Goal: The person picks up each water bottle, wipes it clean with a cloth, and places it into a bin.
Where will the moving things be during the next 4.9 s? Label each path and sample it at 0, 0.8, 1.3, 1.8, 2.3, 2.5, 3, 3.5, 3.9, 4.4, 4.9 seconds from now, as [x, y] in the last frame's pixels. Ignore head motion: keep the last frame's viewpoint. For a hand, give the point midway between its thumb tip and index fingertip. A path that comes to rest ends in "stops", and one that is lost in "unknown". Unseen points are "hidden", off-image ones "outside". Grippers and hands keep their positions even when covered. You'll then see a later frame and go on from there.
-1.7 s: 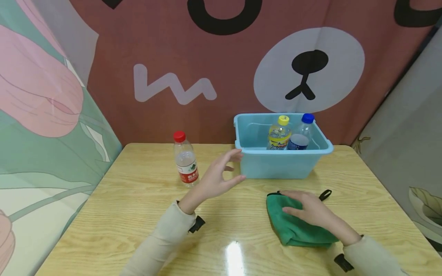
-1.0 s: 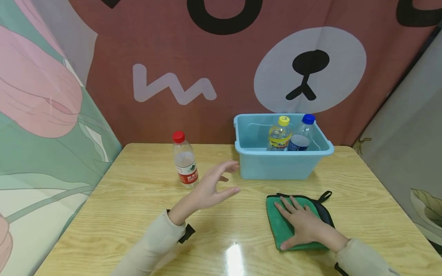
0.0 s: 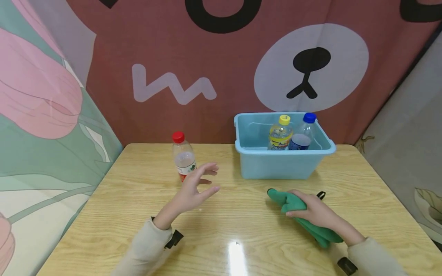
red-capped water bottle: [184, 162] [184, 162] [184, 162] [184, 162] [185, 163] [186, 163] [191, 164] [201, 168] [207, 174] [218, 181] [230, 188]
green cloth with black trim: [304, 217] [300, 204] [300, 201] [300, 201] [302, 202] [302, 202] [303, 201] [303, 200] [301, 198] [296, 192] [289, 189]
left hand: [220, 177] [183, 164] [173, 153] [180, 157] [186, 158] [187, 159] [192, 160] [202, 165] [209, 172] [221, 178] [233, 185]
right hand: [286, 204] [304, 183] [306, 182] [306, 182] [307, 184] [308, 184] [309, 181] [309, 182] [307, 181] [303, 177] [295, 176]

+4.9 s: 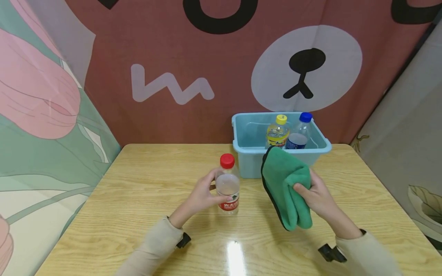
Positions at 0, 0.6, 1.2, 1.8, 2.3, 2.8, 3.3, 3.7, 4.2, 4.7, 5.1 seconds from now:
red-capped water bottle: [228, 186] [240, 191] stops
green cloth with black trim: [286, 186] [269, 185] [263, 191] [259, 193] [259, 192] [259, 192] [260, 195] [261, 201] [263, 208] [264, 212] [268, 206]
left hand: [231, 184] [243, 188] [245, 189] [243, 189] [237, 180] [237, 182] [237, 182] [236, 182] [236, 183] [239, 182] [240, 181]
right hand: [292, 174] [272, 173] [255, 175] [244, 178] [245, 174] [245, 177] [248, 181] [249, 184] [250, 189] [252, 192] [258, 187]

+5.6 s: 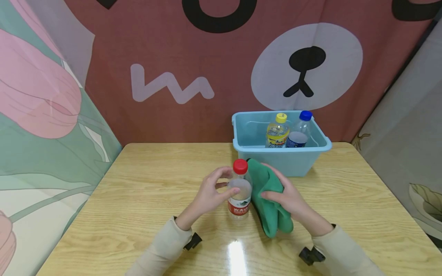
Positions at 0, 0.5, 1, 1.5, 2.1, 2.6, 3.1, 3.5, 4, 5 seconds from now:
green cloth with black trim: [269, 196] [267, 190] [263, 192] [260, 193] [260, 195] [262, 203] [264, 211] [267, 211] [268, 201] [266, 192]
right hand: [264, 178] [262, 173] [249, 175] [243, 176] [242, 179] [245, 185] [246, 190] [252, 191] [257, 185] [253, 175]

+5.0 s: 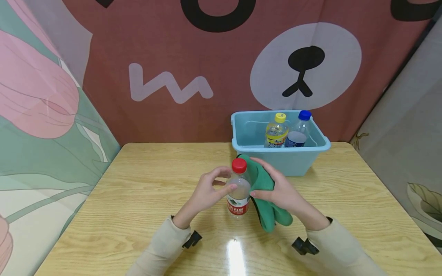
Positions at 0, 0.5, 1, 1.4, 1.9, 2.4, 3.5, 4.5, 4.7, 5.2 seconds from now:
green cloth with black trim: [265, 192] [263, 195] [258, 197] [259, 202] [262, 212] [265, 212] [270, 195] [267, 194] stops
right hand: [252, 175] [245, 178] [241, 180] [242, 182] [244, 190] [247, 191] [259, 178] [246, 174] stops

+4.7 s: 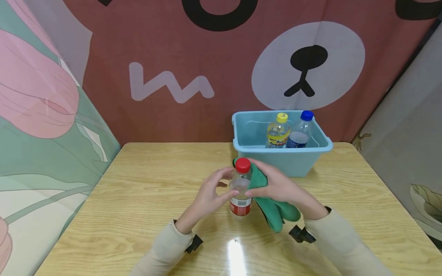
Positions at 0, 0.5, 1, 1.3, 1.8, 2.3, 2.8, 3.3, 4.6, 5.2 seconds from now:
green cloth with black trim: [269, 195] [268, 196] [267, 202] [268, 210] [272, 213] [276, 215] [277, 201] [274, 193] [270, 198] [269, 210]
right hand: [245, 175] [246, 178] [246, 182] [247, 187] [250, 191] [256, 193] [261, 183] [257, 175] [246, 181] [248, 188]

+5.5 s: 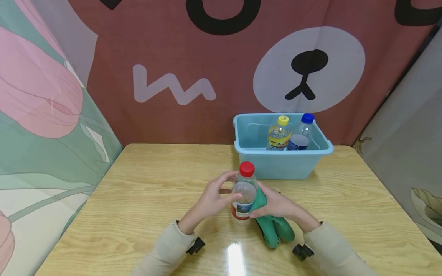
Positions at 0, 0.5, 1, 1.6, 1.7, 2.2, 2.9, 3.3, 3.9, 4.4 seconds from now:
green cloth with black trim: [269, 215] [278, 211] [309, 203] [304, 215] [301, 217] [300, 218] stops
right hand: [248, 196] [264, 191] [296, 183] [282, 197] [279, 200] unknown

